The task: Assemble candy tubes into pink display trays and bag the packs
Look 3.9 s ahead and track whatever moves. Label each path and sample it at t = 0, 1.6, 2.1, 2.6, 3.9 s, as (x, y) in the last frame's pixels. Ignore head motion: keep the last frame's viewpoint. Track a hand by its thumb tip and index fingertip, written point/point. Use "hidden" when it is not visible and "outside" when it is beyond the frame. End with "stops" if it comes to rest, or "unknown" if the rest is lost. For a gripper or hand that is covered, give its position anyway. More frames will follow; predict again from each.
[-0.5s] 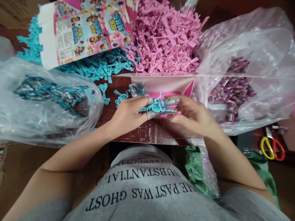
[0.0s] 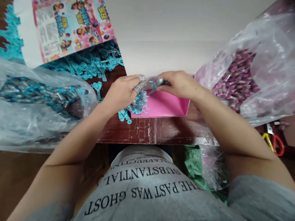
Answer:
left hand: (140, 85)/(144, 86) (110, 96)/(112, 86) unknown
right hand: (158, 87)/(155, 83) (145, 90)/(144, 76) (62, 103)/(64, 100) (56, 101)/(60, 99) (69, 109)/(79, 103)

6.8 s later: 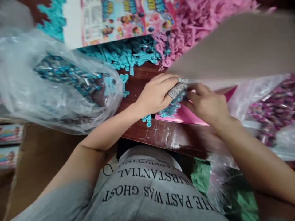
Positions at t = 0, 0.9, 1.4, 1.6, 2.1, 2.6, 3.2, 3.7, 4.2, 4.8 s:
candy tubes on blue sticks: hidden hidden hidden hidden (143, 121) (133, 124) (103, 125) (86, 119) (82, 125) (112, 127)
right hand: (180, 99)/(181, 96) (83, 84)/(86, 79) (79, 85)/(84, 82) (72, 82)/(71, 71) (149, 131)/(149, 121) (144, 132)/(142, 125) (106, 127)/(115, 123) (82, 99)/(101, 108) (88, 94)/(85, 91) (106, 126)/(125, 126)

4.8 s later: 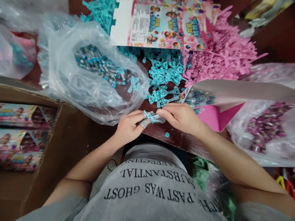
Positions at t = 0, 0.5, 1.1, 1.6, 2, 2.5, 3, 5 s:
candy tubes on blue sticks: (152, 117) (173, 120) (206, 128) (210, 108) (199, 109) hidden hidden hidden
candy tubes on blue sticks: hidden hidden hidden hidden (187, 115) (168, 118) (123, 113) (116, 108)
left hand: (148, 120)/(147, 125) (168, 124)/(165, 129) (202, 132)/(201, 133) (210, 103)/(212, 101) (190, 96)/(189, 90) (160, 114)/(163, 112) (124, 117)/(124, 122) (122, 110)/(118, 107)
right hand: (157, 114)/(162, 118) (182, 126)/(178, 115) (212, 143)/(202, 126) (210, 112)/(209, 108) (211, 108)/(211, 108) (213, 109)/(216, 100) (120, 86)/(115, 81) unknown

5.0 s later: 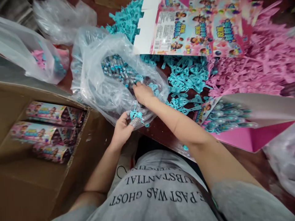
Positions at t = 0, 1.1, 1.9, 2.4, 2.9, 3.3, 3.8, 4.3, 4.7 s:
candy tubes on blue sticks: (136, 116) (185, 131) outside (263, 158) (229, 161) (224, 155) (209, 151) (205, 148) (209, 153)
left hand: (142, 119)/(138, 115) (184, 137)/(179, 136) (256, 142)/(242, 135) (251, 158)/(248, 141) (220, 160)/(223, 157) (217, 154)/(219, 150) (203, 152)/(202, 147) (199, 148)/(198, 142) (202, 154)/(201, 147)

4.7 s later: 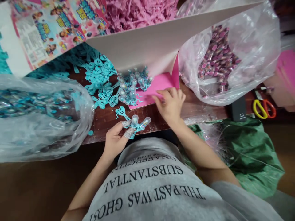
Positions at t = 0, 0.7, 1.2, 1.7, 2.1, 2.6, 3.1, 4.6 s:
candy tubes on blue sticks: (138, 125) (136, 123) (152, 116) (152, 90) (146, 88) hidden hidden hidden
candy tubes on blue sticks: (121, 112) (121, 112) (121, 112) (122, 112) (122, 112) (89, 128) (64, 144) (67, 138)
left hand: (133, 129)/(133, 124) (131, 128)/(131, 122) (143, 120)/(141, 110) unknown
right hand: (155, 96)/(158, 93) (174, 125)/(173, 129) (155, 119)/(148, 108) (153, 91)/(148, 88) (148, 92)/(152, 89) (92, 109)/(88, 102) (72, 118)/(69, 118) (72, 121)/(75, 118)

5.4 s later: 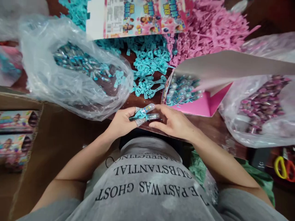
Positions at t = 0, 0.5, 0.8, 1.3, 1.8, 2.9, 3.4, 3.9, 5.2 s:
candy tubes on blue sticks: (145, 114) (180, 133) (211, 110) (195, 101) hidden hidden hidden hidden hidden
left hand: (145, 120)/(146, 114) (179, 138)/(178, 128) (164, 95)/(163, 88) (170, 92)/(169, 84) (171, 85)/(177, 78) unknown
right hand: (150, 122)/(149, 113) (188, 141)/(182, 123) (204, 115)/(204, 109) (193, 103)/(196, 98) (216, 100)/(224, 93) unknown

